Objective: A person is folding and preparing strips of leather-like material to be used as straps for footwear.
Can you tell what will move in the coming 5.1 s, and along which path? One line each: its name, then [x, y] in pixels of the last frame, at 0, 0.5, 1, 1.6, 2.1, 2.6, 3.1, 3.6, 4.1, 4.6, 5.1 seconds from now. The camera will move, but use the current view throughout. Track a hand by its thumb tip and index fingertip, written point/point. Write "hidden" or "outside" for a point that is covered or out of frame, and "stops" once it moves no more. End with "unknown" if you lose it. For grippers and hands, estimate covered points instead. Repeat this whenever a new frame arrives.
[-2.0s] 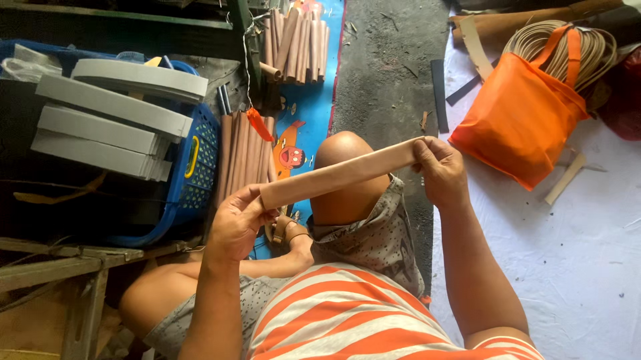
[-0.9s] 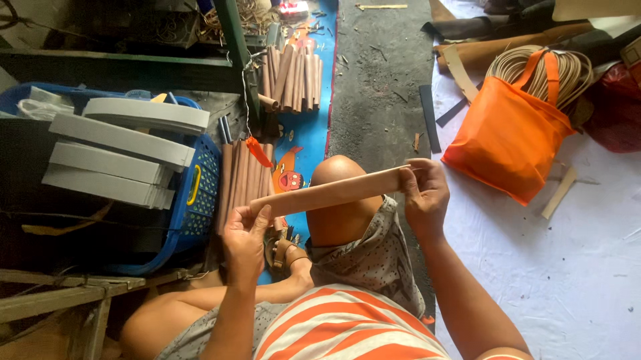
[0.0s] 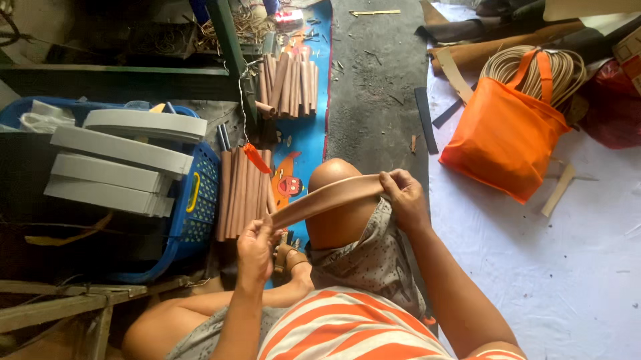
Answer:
tan leather strap sleeve: [327, 198] [329, 199] [331, 187] [264, 176] [214, 191] [219, 192] [241, 206] [230, 209] [233, 207] [233, 205] [241, 204]
left hand: [269, 216]/[270, 228] [260, 213]/[261, 220] [256, 202]/[254, 211] [202, 220]/[206, 157] [216, 186]/[206, 181] [217, 182]/[209, 173] [229, 190]/[240, 186] [234, 199]/[237, 195] [238, 205]/[243, 200] [235, 206]/[237, 196] [247, 202]/[248, 205]
right hand: [382, 174]/[382, 181] [396, 168]/[391, 178] [393, 159]/[389, 173] [348, 139]/[356, 155] [241, 200]/[241, 197] [232, 198]/[243, 202] [248, 193]/[239, 187] [243, 199]/[239, 200] [240, 203]/[245, 200] [252, 187]/[255, 190] [237, 209]/[236, 201]

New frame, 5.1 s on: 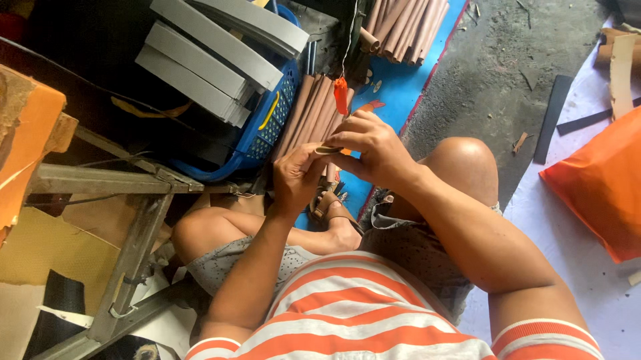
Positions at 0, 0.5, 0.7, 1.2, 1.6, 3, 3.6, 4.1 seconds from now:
tan leather strap sleeve: [327, 151] [320, 158] [322, 160] [313, 157] [296, 150] hidden hidden hidden
left hand: [333, 151]/[332, 154] [303, 129]/[308, 124] [277, 117]/[285, 112] [299, 121]/[291, 113] [245, 140]/[246, 106] [304, 192]/[306, 185] [301, 137]/[302, 129] [331, 153]/[321, 144]
right hand: [322, 156]/[324, 147] [332, 129]/[324, 123] [324, 146]/[313, 163] [307, 161]/[308, 180] [329, 163]/[326, 165] unknown

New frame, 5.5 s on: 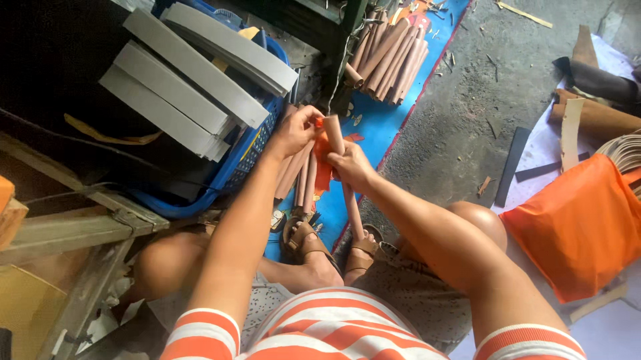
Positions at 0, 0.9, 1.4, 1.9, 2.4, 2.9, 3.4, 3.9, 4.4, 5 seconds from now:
tan leather tube: [345, 178] [350, 155] [338, 204] [325, 192] [322, 147] [335, 72] [324, 63] [317, 61] [322, 71] [330, 69]
orange fabric piece on a wire: [322, 142] [320, 130] [313, 93] [324, 92] [319, 103] [315, 115] [302, 113] [308, 113] [287, 131] [319, 136]
left hand: [322, 130]/[322, 116] [326, 133]/[334, 124] [333, 110]/[329, 102] [342, 109]/[337, 105] [345, 132]/[339, 136] [353, 34]/[347, 53] [314, 95]/[301, 96] [314, 102]/[307, 104] [317, 157]/[302, 163] [281, 195]/[279, 200]
right hand: [330, 157]/[327, 156] [330, 124]/[331, 131] [326, 161]/[329, 160] [324, 131]/[319, 142] [327, 74]/[322, 93] [329, 83]/[326, 100] [307, 79]/[304, 86] [313, 77]/[312, 85] [319, 85]/[318, 89] [328, 86]/[327, 88]

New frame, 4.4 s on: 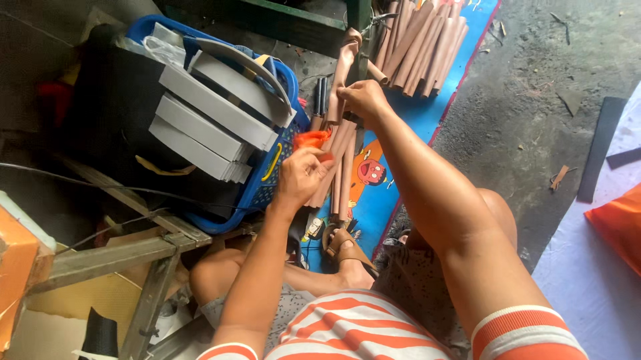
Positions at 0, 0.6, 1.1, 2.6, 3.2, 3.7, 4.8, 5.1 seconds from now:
tan leather tube: [342, 75] [347, 72] [343, 78] [350, 98] stops
orange fabric piece on a wire: [312, 141] [346, 142] hidden [339, 164] [337, 162] [342, 162] stops
thin grey insert strip: hidden hidden [344, 133] [352, 189] [348, 178] [331, 176] hidden hidden
left hand: [335, 166]/[323, 173] [317, 203]/[317, 208] [348, 130]/[345, 142] [346, 148]/[345, 139] [338, 145]/[343, 142] [336, 146]/[339, 148] [345, 140]/[343, 138] [343, 134]/[340, 132]
right hand: [340, 90]/[341, 94] [347, 90]/[348, 91] [342, 82]/[348, 78] [357, 128]/[341, 142] [338, 146]/[346, 146] [342, 145]/[349, 142] [341, 148]/[341, 152] [341, 154]/[343, 149]

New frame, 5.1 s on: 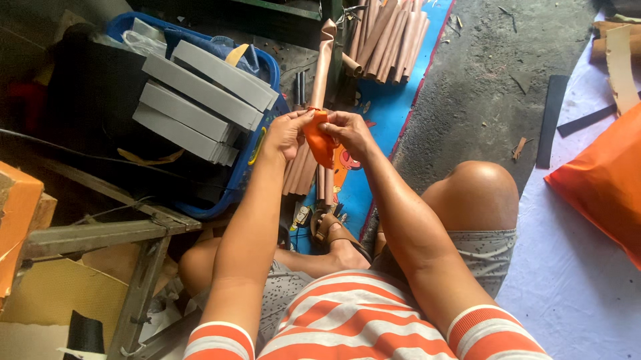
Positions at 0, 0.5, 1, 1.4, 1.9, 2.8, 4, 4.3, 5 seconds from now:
tan leather tube: [322, 65] [322, 65] [322, 65] [322, 65] [322, 65] [322, 65] [323, 77] [319, 90] [312, 105]
orange fabric piece on a wire: [319, 137] [319, 133] [318, 133] [323, 140] [320, 138] [323, 152] [315, 171] [313, 193] [307, 163]
thin grey insert strip: hidden hidden hidden hidden hidden [309, 117] [331, 208] [315, 209] [309, 219]
left hand: [318, 109]/[314, 110] [310, 108]/[311, 113] [325, 116]/[320, 113] [326, 115]/[318, 109] [319, 117]/[315, 112] [310, 127]/[304, 122] [316, 140]/[320, 148] [322, 160]/[320, 157] [314, 173]/[314, 164]
right hand: [317, 129]/[319, 125] [317, 127]/[323, 121] [324, 138]/[335, 131] [315, 149]/[327, 141] [323, 157]/[326, 155] [320, 135]/[321, 132] [321, 127]/[318, 123] [315, 141]/[321, 139] [319, 152]/[323, 153]

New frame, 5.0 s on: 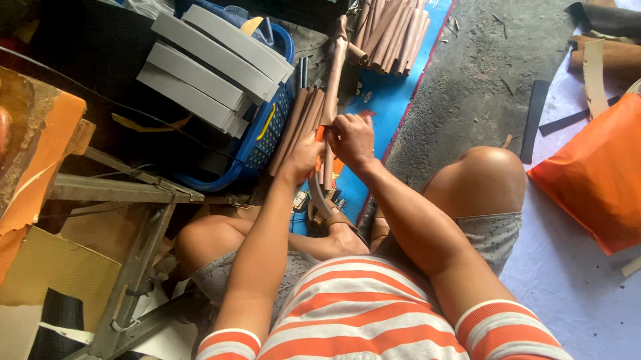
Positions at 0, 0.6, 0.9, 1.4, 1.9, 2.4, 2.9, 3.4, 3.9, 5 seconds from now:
tan leather tube: [335, 75] [331, 92] [329, 91] [322, 113] [315, 125] [307, 134] [302, 151] [298, 154] [298, 155] [310, 143]
orange fabric piece on a wire: [319, 138] [318, 153] [316, 154] hidden hidden hidden hidden hidden hidden hidden
thin grey insert strip: [317, 194] [311, 202] [307, 202] [300, 207] [296, 192] hidden hidden hidden hidden [288, 195]
left hand: [326, 148]/[326, 139] [325, 167]/[328, 160] [324, 168]/[323, 169] [316, 176]/[316, 181] [303, 200]/[312, 189] [303, 198]/[309, 213] [290, 216]/[297, 225] [288, 213]/[292, 203] [295, 218]/[293, 207] [301, 203]/[302, 211]
right hand: [329, 128]/[335, 130] [330, 153]/[337, 144] [326, 146]/[330, 149] [317, 172]/[323, 172] [307, 192]/[315, 189] [305, 197]/[310, 196] [299, 213]/[307, 215] [301, 215]/[305, 218] [296, 218]/[302, 219] [281, 200]/[290, 210]

